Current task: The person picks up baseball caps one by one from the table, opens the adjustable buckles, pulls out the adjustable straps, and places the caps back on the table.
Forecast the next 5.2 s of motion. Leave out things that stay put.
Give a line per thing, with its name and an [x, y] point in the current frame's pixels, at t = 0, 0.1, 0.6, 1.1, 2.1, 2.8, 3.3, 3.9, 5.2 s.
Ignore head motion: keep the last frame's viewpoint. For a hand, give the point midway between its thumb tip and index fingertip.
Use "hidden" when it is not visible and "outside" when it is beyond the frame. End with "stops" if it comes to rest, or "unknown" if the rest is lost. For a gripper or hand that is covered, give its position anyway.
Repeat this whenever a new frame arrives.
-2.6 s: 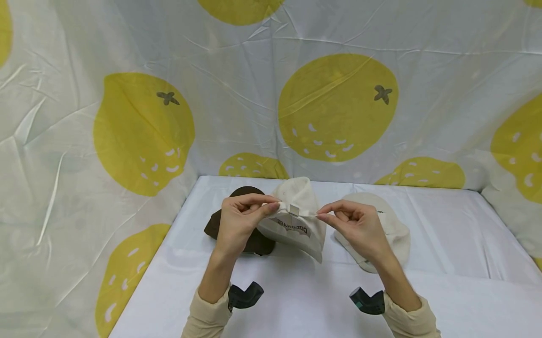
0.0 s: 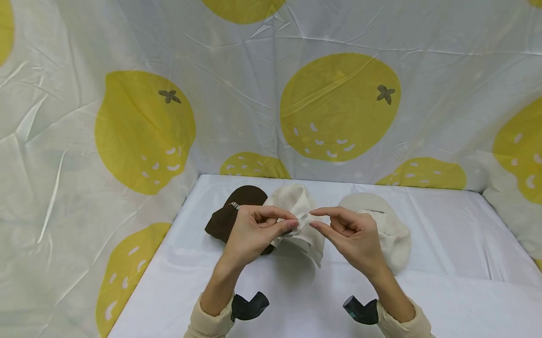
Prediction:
left hand: [291, 225] [289, 221] [283, 212] [282, 211] [284, 220] [287, 229] [288, 234] [286, 232] [279, 224]
right hand: [307, 224] [308, 222] [297, 227] [295, 229] [294, 233] [287, 242] stops

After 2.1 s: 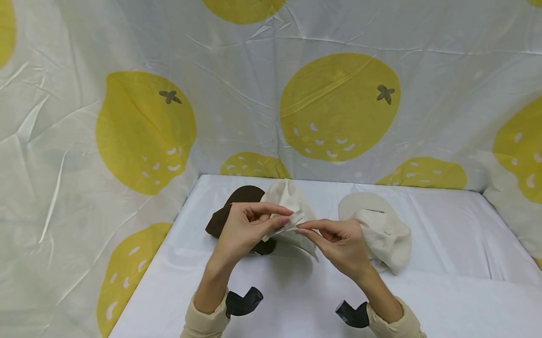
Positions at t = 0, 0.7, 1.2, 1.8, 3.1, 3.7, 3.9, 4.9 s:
left hand: [284, 220] [288, 229] [288, 233] [286, 231] [279, 223] [278, 219] [276, 217] [274, 212]
right hand: [294, 233] [287, 242] [287, 242] [288, 241] [289, 239] [291, 237] stops

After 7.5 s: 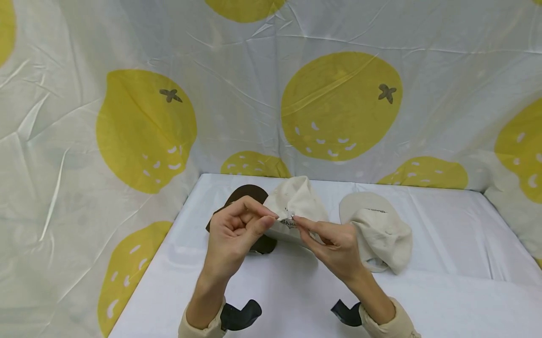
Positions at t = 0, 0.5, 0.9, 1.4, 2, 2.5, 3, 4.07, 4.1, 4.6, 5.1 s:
left hand: [267, 220] [266, 219] [263, 217] [265, 205] [278, 203] [291, 209] [296, 208] [295, 209] [295, 209] [296, 209] [300, 214]
right hand: [292, 225] [296, 222] [297, 222] [298, 222] [306, 213] [309, 211] [310, 212] [309, 212] [309, 212] [307, 215] [312, 216]

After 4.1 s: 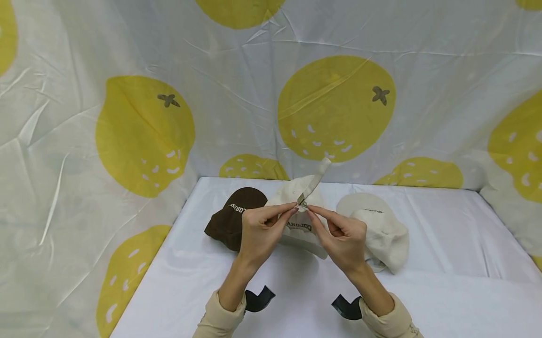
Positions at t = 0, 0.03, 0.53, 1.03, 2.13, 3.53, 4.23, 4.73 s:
left hand: [291, 209] [291, 209] [292, 209] [296, 214] [280, 212] [254, 205] [255, 217] [252, 215]
right hand: [305, 212] [305, 213] [303, 215] [308, 215] [322, 205] [324, 204] [318, 209] [311, 218]

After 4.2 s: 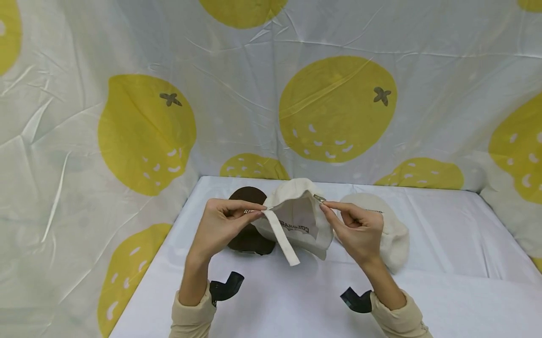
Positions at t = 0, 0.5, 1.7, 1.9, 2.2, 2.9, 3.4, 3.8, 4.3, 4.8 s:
white baseball cap with dark lettering and metal buckle: [296, 218] [295, 219] [287, 237] [287, 240] [285, 244] [283, 249] [283, 251] [284, 254] [287, 256] [288, 256]
left hand: [257, 216] [254, 214] [271, 206] [275, 207] [278, 209] [281, 215] stops
right hand: [320, 208] [312, 217] [303, 258] [302, 263] [300, 268] [298, 269] [297, 273] [302, 277] [298, 229] [292, 229]

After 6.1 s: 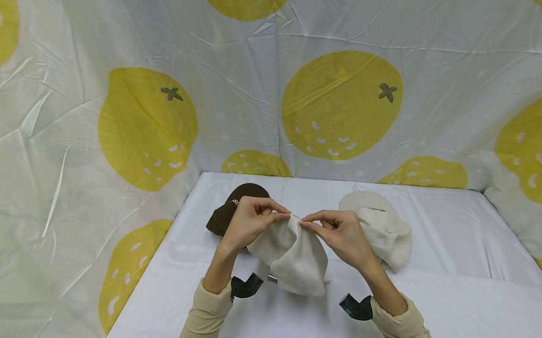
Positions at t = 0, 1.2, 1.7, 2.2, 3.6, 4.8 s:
white baseball cap with dark lettering and metal buckle: [291, 255] [305, 240] [307, 220] [307, 199] [305, 212] [305, 213]
left hand: [283, 217] [293, 209] [293, 191] [296, 171] [294, 193] [293, 204]
right hand: [297, 227] [308, 214] [307, 193] [308, 172] [305, 195] [310, 207]

